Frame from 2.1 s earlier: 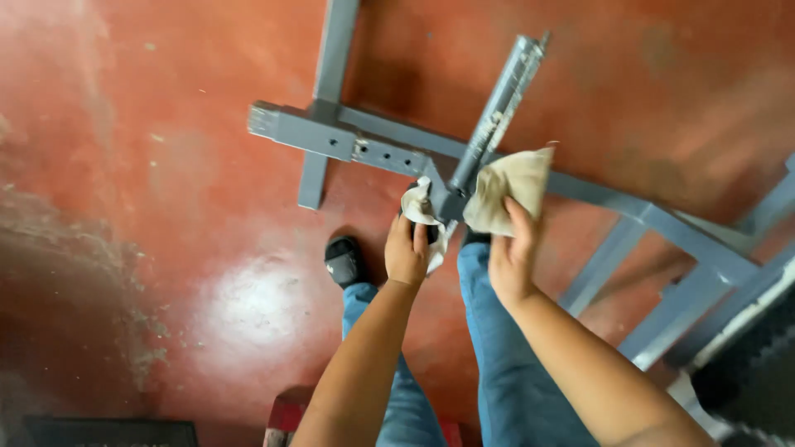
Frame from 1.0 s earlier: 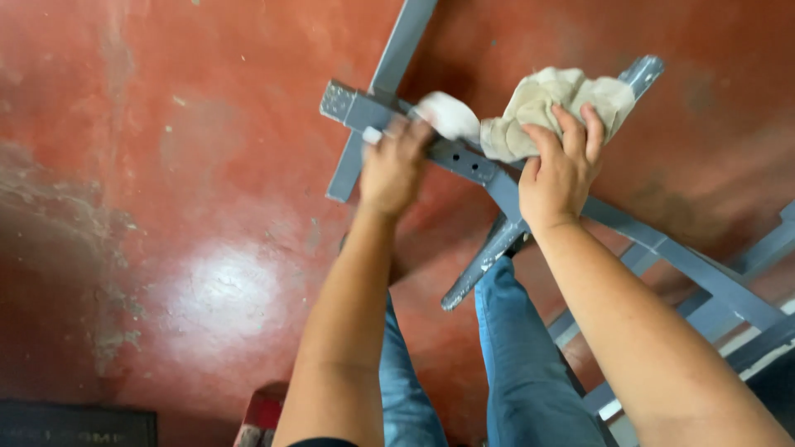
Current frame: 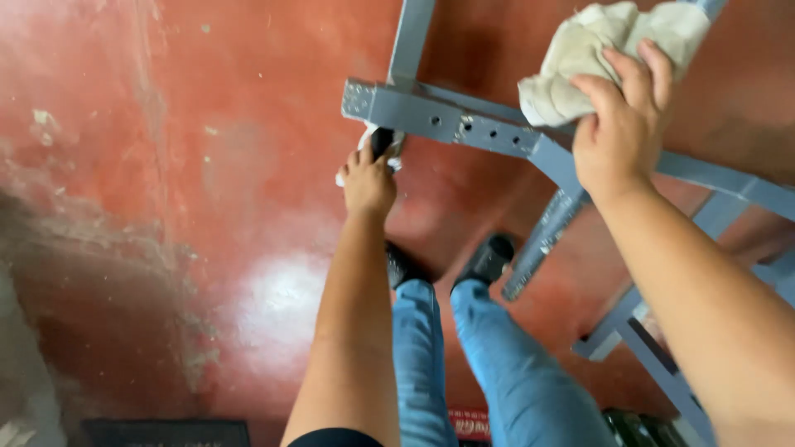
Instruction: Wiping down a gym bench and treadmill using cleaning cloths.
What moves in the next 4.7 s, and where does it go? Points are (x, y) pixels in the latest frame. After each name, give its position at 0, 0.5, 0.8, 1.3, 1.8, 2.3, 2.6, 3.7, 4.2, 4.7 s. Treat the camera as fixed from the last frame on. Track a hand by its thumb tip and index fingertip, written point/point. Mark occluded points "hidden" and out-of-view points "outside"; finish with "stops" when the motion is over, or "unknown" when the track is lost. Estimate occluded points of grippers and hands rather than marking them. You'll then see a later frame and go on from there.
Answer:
white cloth with black patch: (380, 147) (392, 202) (422, 79) (421, 64) (411, 60) (404, 72) (396, 93) (612, 161) outside hidden
beige cloth with black patch: (602, 62) (604, 55) (619, 61) (591, 46) outside outside (403, 98) (712, 304) hidden hidden
left hand: (385, 168)/(389, 148) (394, 217)/(396, 204) (418, 97)/(418, 77) (420, 75)/(407, 78) (411, 73)/(402, 70) (402, 77)/(389, 80) (398, 96)/(385, 98) (594, 205)/(662, 32) outside unknown
right hand: (601, 110)/(577, 82) (602, 107)/(581, 79) (604, 109)/(589, 80) (577, 100)/(555, 53) outside outside (399, 92)/(414, 105) (735, 322)/(743, 186) unknown

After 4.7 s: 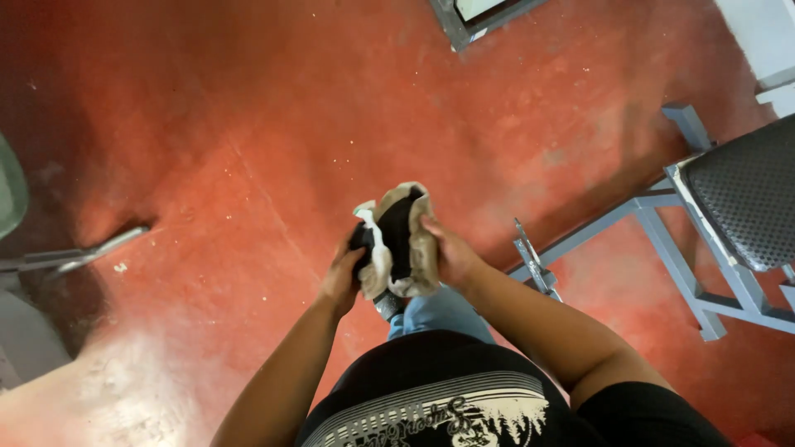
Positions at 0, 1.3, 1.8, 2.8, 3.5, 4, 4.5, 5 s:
white cloth with black patch: (371, 252) outside outside outside outside outside outside outside
beige cloth with black patch: (407, 236) outside outside outside hidden hidden outside outside
left hand: (364, 252)/(359, 225) outside outside outside outside outside outside outside
right hand: (422, 216)/(413, 226) outside outside outside unknown

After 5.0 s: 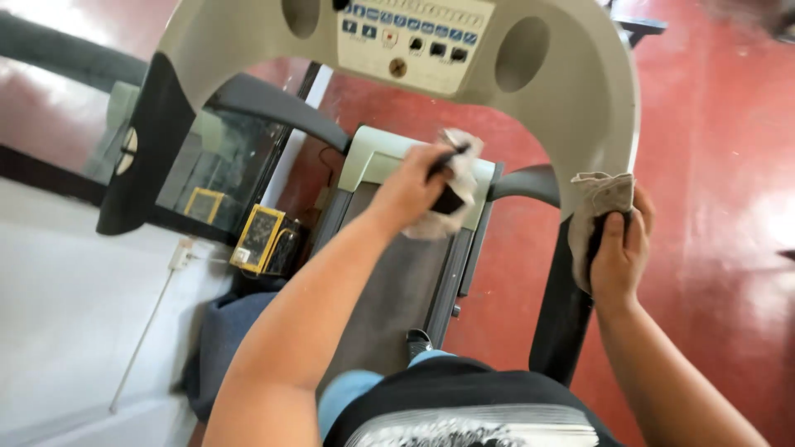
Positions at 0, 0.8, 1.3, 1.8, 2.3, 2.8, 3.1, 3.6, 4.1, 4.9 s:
white cloth with black patch: (447, 184) (301, 21) outside outside outside outside stops
beige cloth with black patch: (600, 221) (471, 87) hidden hidden hidden hidden hidden hidden hidden hidden
left hand: (443, 177)/(449, 154) (268, 3)/(297, 2) outside outside outside outside outside outside outside outside
right hand: (614, 215)/(618, 190) (483, 64)/(487, 69) outside outside outside outside outside outside outside outside

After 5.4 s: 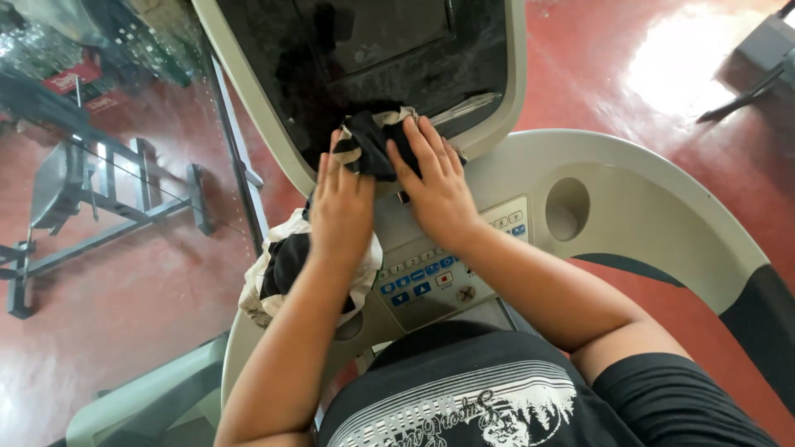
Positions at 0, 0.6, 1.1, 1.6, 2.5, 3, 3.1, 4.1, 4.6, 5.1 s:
white cloth with black patch: (296, 271) (296, 271) (296, 271) (296, 271) (296, 271) (296, 271) (296, 271) (296, 271) (296, 271) (269, 313)
black striped cloth: (360, 147) (376, 172) (460, 220) (558, 150) (678, 191) (756, 245) (767, 246) (519, 133) (539, 161) (539, 161)
dark navy and grey cloth: (416, 139) (449, 172) (509, 183) (593, 136) outside (770, 343) outside (587, 131) (578, 135) (593, 148)
left hand: (368, 167)/(369, 157) (370, 202)/(374, 181) (463, 247)/(454, 227) (562, 192)/(549, 158) (659, 220)/(660, 189) (733, 254)/(718, 239) (735, 255)/(724, 241) (507, 128)/(510, 113) (538, 217)/(524, 188) (309, 279)/(291, 246)
right hand: (404, 163)/(381, 140) (476, 194)/(444, 163) (480, 205)/(478, 172) (567, 144)/(574, 114) outside (744, 365)/outside (772, 405)/outside (559, 127)/(555, 114) (548, 143)/(557, 139) (281, 284)/(258, 263)

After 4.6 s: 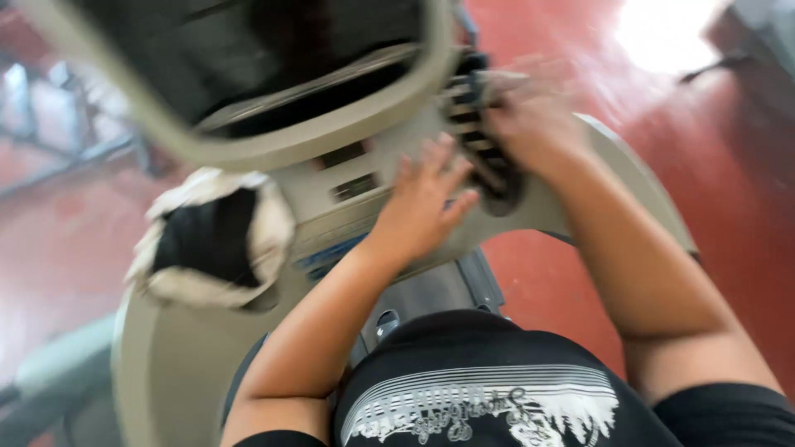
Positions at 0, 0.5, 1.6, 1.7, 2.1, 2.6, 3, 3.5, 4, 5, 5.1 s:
white cloth with black patch: (211, 238) (169, 296) (189, 26) outside outside (213, 7) (187, 91) (240, 138) (174, 162) (249, 90) (248, 90)
beige cloth with black patch: hidden hidden outside outside outside outside (442, 35) (413, 136) (333, 174) (386, 32) (383, 40)
dark navy and grey cloth: (528, 106) (540, 121) stops
left hand: (472, 199)/(463, 164) (222, 255)/(195, 219) (265, 43)/outside outside outside (269, 30)/outside (235, 113)/(235, 74) (289, 157)/(296, 133) (250, 164)/(235, 142) (296, 65)/(247, 8) (293, 63)/(255, 9)
right hand: (495, 112)/(507, 107) (171, 270)/(138, 246) (319, 33)/outside outside outside (382, 46)/outside (446, 79)/(430, 23) (390, 133)/(360, 100) (278, 167)/(249, 144) (339, 56)/(305, 5) (340, 68)/(298, 34)

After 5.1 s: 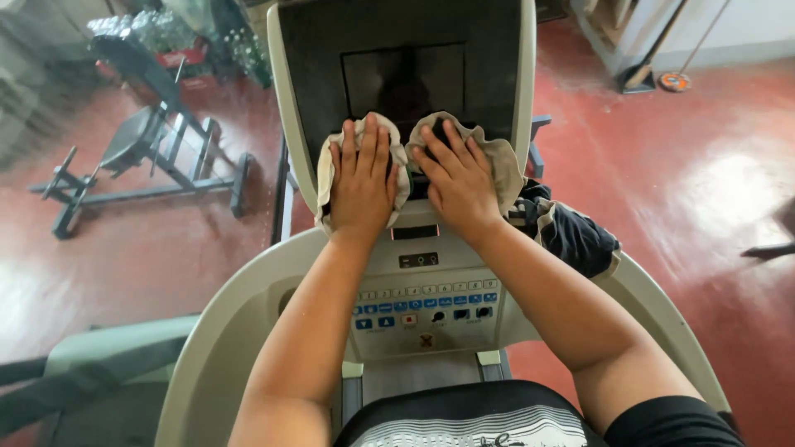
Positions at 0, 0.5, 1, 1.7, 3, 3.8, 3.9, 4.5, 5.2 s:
white cloth with black patch: (361, 171) (337, 205) (195, 390) (213, 385) outside outside outside outside outside
beige cloth with black patch: (466, 161) (476, 170) (291, 285) (270, 276) (196, 384) outside outside outside outside
left hand: (398, 162)/(386, 126) (354, 209)/(341, 178) (211, 399)/(167, 379) (223, 388)/(181, 367) outside outside outside outside outside
right hand: (431, 172)/(410, 146) (468, 173)/(445, 157) (250, 314)/(246, 277) (245, 262)/(249, 256) outside/(151, 442) outside outside outside outside

